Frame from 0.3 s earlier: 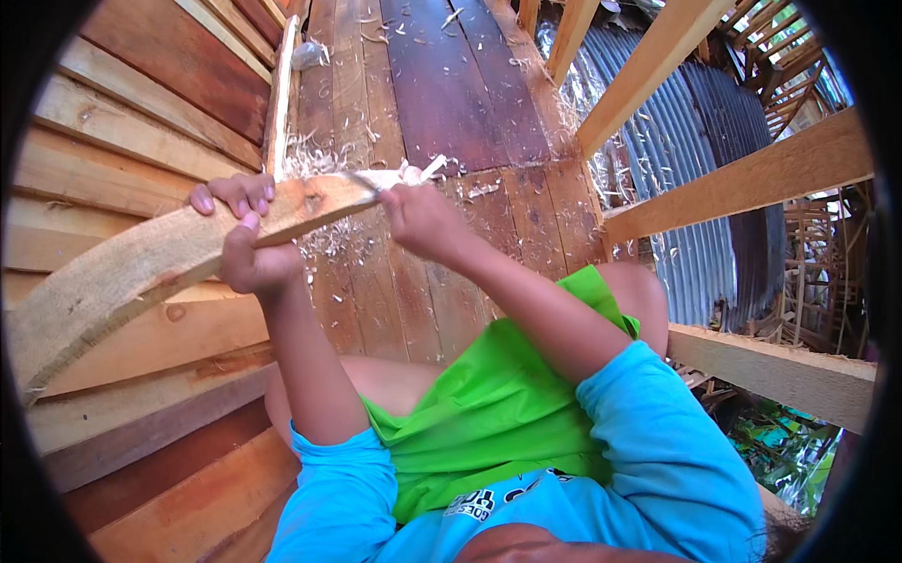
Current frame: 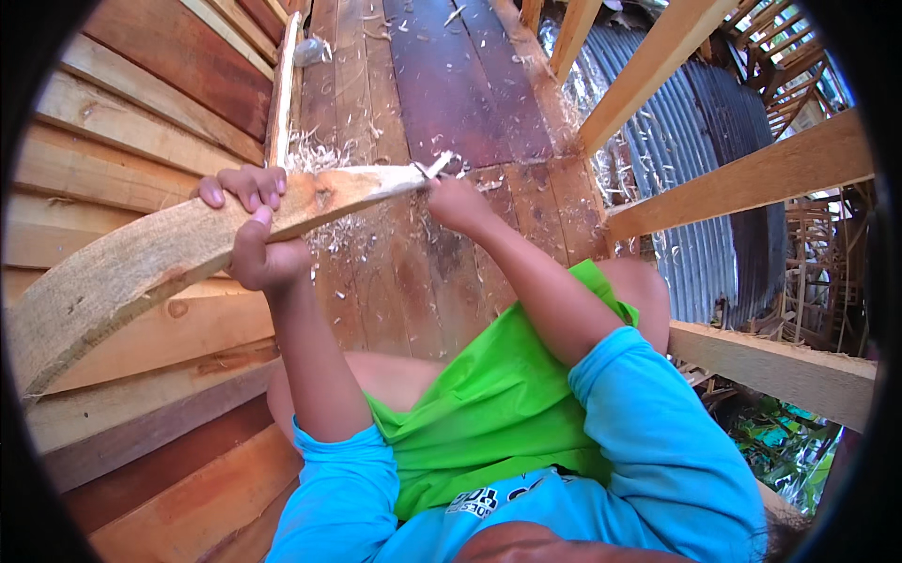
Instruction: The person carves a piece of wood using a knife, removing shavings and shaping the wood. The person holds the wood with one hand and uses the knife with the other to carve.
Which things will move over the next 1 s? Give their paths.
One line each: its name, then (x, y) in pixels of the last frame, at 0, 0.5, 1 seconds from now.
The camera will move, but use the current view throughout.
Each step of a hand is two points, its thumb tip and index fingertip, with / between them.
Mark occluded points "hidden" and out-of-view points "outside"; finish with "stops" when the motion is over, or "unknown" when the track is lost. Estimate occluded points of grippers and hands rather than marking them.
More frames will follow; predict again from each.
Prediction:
long wooden beam with tapered end: (197, 236) (183, 252) (190, 237)
small carving knife: (426, 173) (392, 181) (377, 177)
left hand: (264, 225)/(219, 202) (236, 230)/(202, 219) (276, 206)/(230, 191)
right hand: (427, 185)/(435, 196) (408, 196)/(415, 205) (371, 195)/(382, 152)

